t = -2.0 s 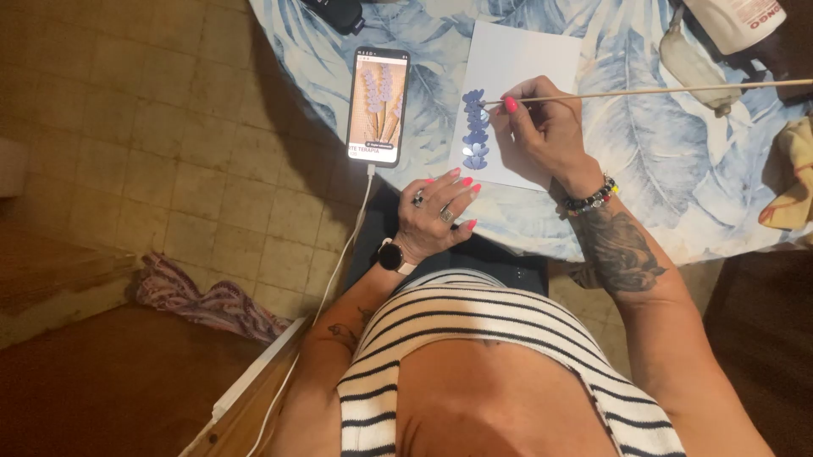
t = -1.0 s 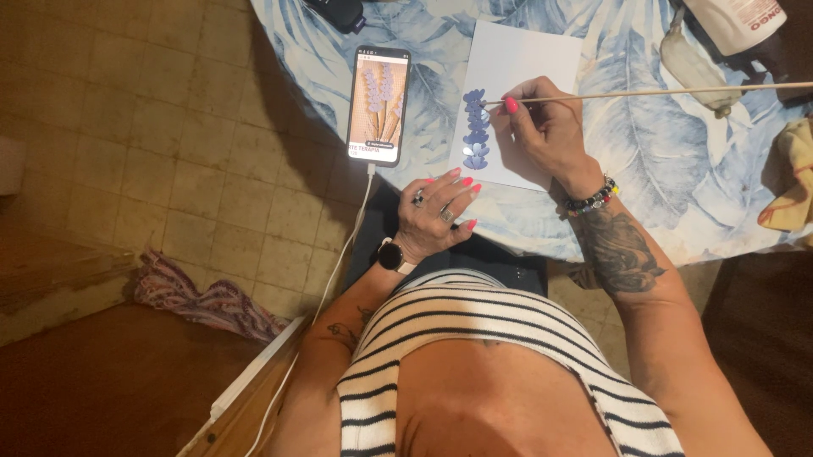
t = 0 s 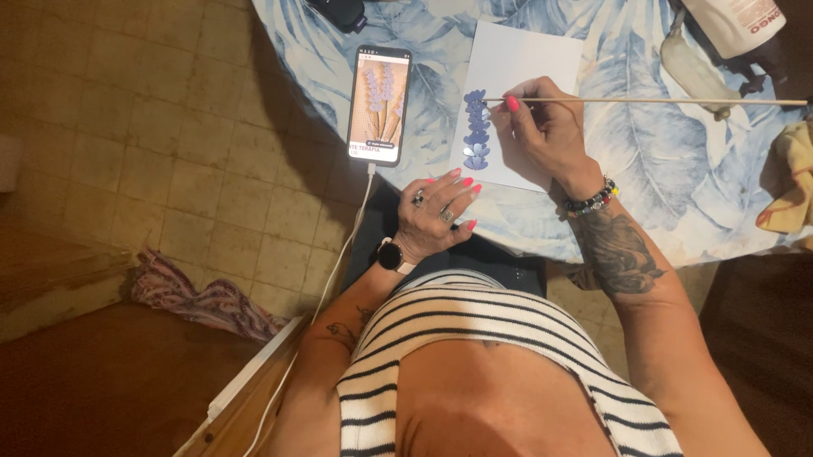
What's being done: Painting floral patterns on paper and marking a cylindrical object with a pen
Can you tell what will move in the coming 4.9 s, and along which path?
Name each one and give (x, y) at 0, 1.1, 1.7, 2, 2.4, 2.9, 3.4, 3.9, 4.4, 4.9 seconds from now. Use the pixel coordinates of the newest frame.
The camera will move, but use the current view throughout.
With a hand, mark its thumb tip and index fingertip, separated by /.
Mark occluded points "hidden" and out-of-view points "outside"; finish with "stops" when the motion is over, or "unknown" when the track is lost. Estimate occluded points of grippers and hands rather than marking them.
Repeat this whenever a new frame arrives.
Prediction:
long thin wooden skewer: (648, 100) (647, 101) (647, 100) (647, 98) (646, 97) (645, 97) (645, 95) (644, 95) (644, 97) (672, 94)
left hand: (474, 220)/(477, 189) (475, 221)/(476, 190) (474, 222)/(477, 189) (474, 221)/(477, 190) (476, 221)/(477, 190) (474, 222)/(477, 191) (478, 238)/(467, 194) stops
right hand: (510, 97)/(509, 104) (511, 97)/(509, 103) (511, 97)/(510, 104) (511, 98)/(508, 109) (511, 100)/(508, 111) (510, 100)/(507, 110) (509, 99)/(507, 110) (510, 99)/(508, 108) (511, 99)/(508, 106) (535, 83)/(533, 92)

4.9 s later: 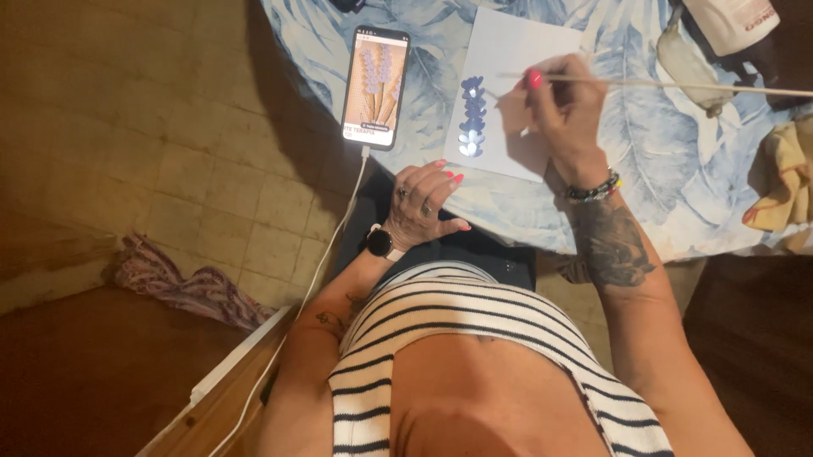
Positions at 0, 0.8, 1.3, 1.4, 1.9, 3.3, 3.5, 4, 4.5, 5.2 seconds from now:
long thin wooden skewer: (667, 84) (568, 39) (617, 48) (627, 48) (721, 53) (680, 63) (680, 63) (677, 65) (677, 66) (683, 69)
left hand: (471, 229)/(457, 180) (473, 233)/(453, 191) (473, 231)/(454, 189) (473, 230)/(453, 188) (468, 227)/(450, 184) (490, 204)/(451, 147) stops
right hand: (533, 70)/(530, 79) (591, 35)/(576, 60) (592, 33)/(573, 62) (590, 34)/(576, 56) (583, 36)/(586, 50) (574, 50)/(573, 64) (571, 52)/(572, 65) stops

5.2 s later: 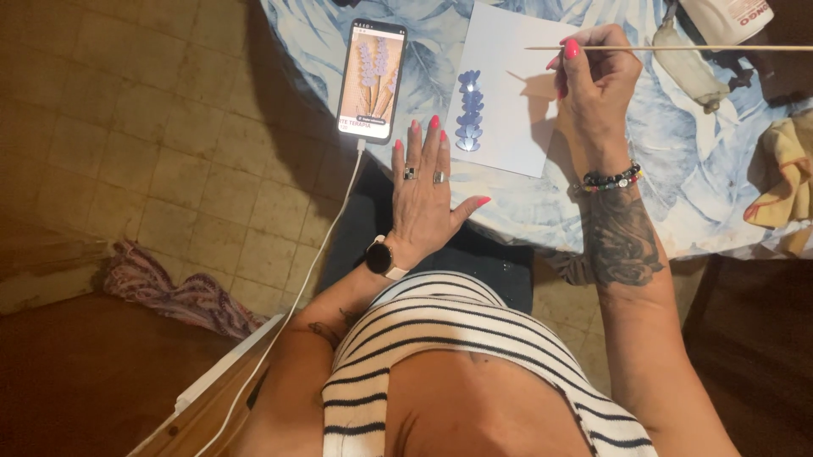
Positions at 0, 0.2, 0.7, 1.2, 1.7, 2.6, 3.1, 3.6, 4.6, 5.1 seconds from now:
long thin wooden skewer: (681, 48) (682, 47) (683, 48) (682, 48) (683, 48) (683, 49) (665, 48) (661, 45) (639, 52) (638, 51)
right hand: (569, 40)/(571, 52) (569, 38)/(570, 51) (568, 40)/(571, 53) (569, 41)/(569, 53) (568, 42)/(569, 52) (565, 43)/(566, 56) (542, 56)/(545, 67) (530, 66)/(535, 73) (498, 92)/(499, 103) (498, 92)/(500, 102)

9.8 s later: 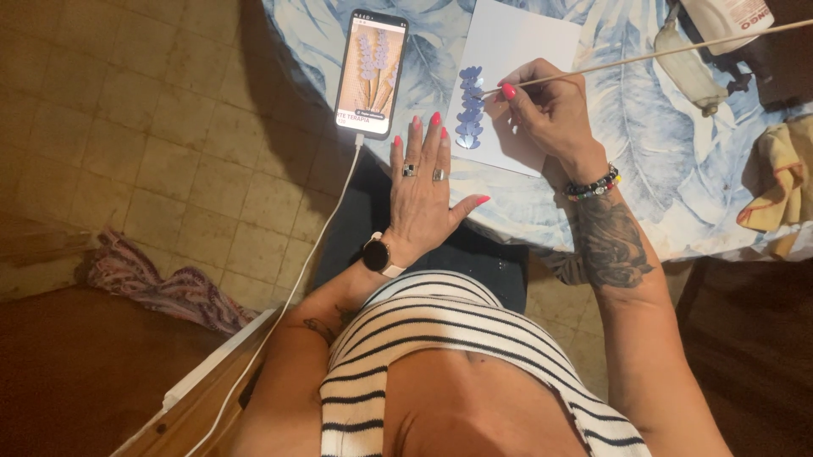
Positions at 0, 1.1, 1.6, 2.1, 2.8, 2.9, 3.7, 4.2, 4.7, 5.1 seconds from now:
long thin wooden skewer: (648, 57) (641, 66) (645, 65) (648, 59) (678, 47) (667, 43) (646, 29) (629, 32) (644, 25) (655, 26)
left hand: (490, 197)/(446, 128) (490, 197)/(445, 129) (489, 197)/(446, 129) (489, 197)/(446, 129) (489, 199)/(448, 131) (490, 203)/(450, 134) (469, 210)/(458, 140) outside/(425, 412) (342, 415)/(424, 388) (319, 381)/(393, 367)
right hand: (504, 82)/(505, 92) (496, 90)/(492, 95) (502, 83)/(500, 88) (514, 68)/(512, 81) (555, 45)/(542, 58) (564, 42)/(551, 55) (545, 56)/(528, 79) (540, 51)/(525, 73) (546, 47)/(533, 65) (575, 31)/(562, 49)

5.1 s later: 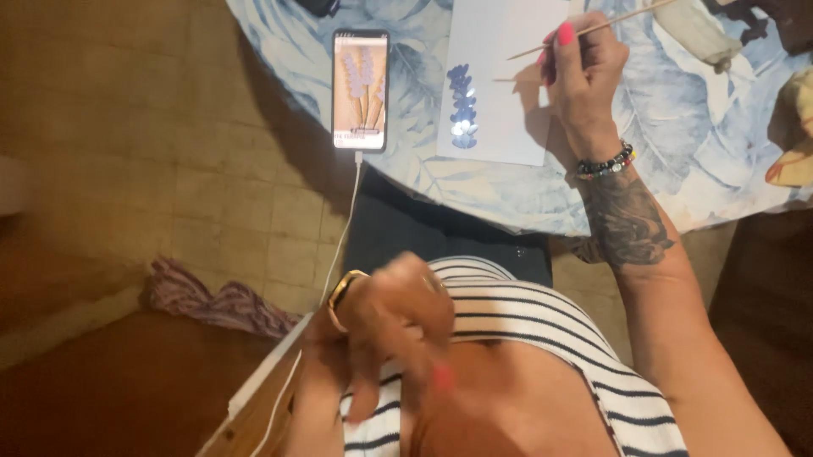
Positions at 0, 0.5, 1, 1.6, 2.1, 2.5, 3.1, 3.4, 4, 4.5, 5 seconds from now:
long thin wooden skewer: (648, 8) (640, 11) outside outside (648, 3) (640, 16) (641, 38) (641, 44) (637, 58) stops
left hand: (348, 420)/(416, 392) (458, 272)/(442, 221) (463, 198)/(447, 154) (474, 211)/(442, 154) stops
right hand: (563, 26)/(553, 42) (614, 18)/(587, 47) (600, 20)/(573, 47) (597, 21)/(573, 50) (551, 38)/(537, 63) (522, 55)/(517, 85) (507, 66)/(496, 74) stops

